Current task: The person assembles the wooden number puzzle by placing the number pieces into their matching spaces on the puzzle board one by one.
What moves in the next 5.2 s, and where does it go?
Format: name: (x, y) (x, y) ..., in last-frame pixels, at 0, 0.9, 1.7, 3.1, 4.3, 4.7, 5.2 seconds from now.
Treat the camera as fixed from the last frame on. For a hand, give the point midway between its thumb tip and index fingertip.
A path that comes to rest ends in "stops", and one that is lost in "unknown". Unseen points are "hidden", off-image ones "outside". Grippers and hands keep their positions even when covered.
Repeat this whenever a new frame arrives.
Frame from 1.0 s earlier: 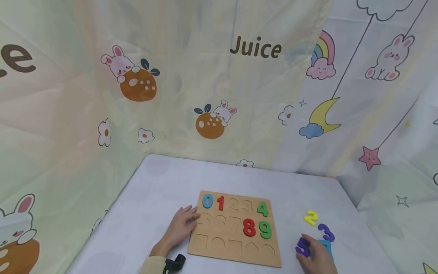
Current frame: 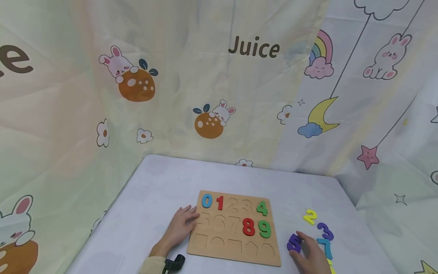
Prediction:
purple number 5 piece: (294, 244) (268, 231) (245, 224) (227, 225) (217, 225) (213, 224) (209, 222)
right hand: (294, 244) (268, 231) (244, 226) (227, 226) (215, 226) (211, 225) (207, 224)

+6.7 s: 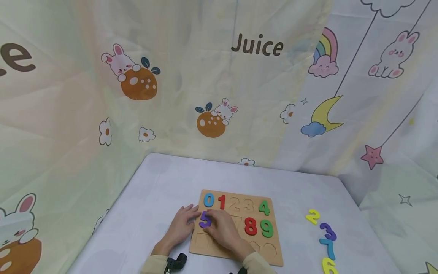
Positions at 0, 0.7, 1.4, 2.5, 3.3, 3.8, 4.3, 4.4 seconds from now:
right hand: (205, 222) (215, 221) (239, 214) (271, 215) (293, 215) (306, 215) (312, 216) (312, 216)

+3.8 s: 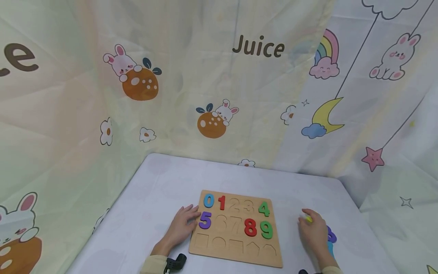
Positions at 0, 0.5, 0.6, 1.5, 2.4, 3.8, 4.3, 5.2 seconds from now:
yellow number 2 piece: (310, 218) (311, 218) (311, 219) (312, 219) (300, 214) (272, 208) (265, 208) (256, 210)
right hand: (306, 217) (312, 217) (312, 218) (313, 219) (302, 215) (274, 210) (266, 210) (255, 211)

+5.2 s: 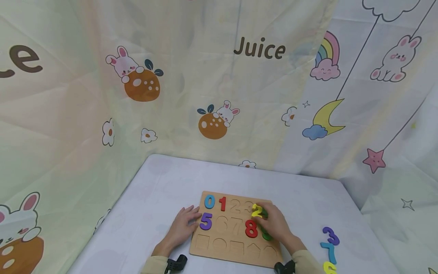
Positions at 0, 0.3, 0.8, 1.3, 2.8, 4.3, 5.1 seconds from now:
yellow number 2 piece: (257, 211) (254, 211) (250, 209) (247, 208) (236, 205) stops
right hand: (256, 212) (253, 213) (250, 211) (246, 210) (236, 207) (237, 209) (252, 209)

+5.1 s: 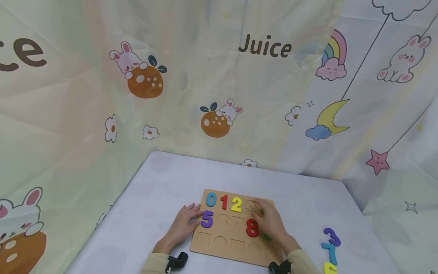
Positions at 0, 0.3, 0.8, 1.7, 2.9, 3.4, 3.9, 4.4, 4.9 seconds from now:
purple number 3 piece: (332, 237) (332, 237) (332, 237) (332, 237) (330, 235) (330, 235) (324, 233) (321, 233) (301, 227)
right hand: (254, 208) (263, 212) (276, 217) (310, 229) (330, 238) (333, 239) (328, 235) (324, 233) (305, 228)

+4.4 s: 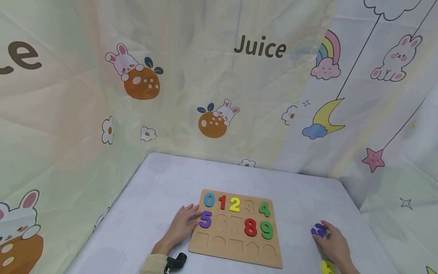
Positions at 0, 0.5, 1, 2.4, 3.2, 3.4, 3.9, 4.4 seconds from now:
purple number 3 piece: (318, 231) (299, 226) (289, 224) (270, 223) (265, 223) (263, 224) (256, 224) (251, 223)
right hand: (321, 231) (303, 226) (291, 225) (272, 222) (265, 224) (264, 224) (257, 223) (252, 223)

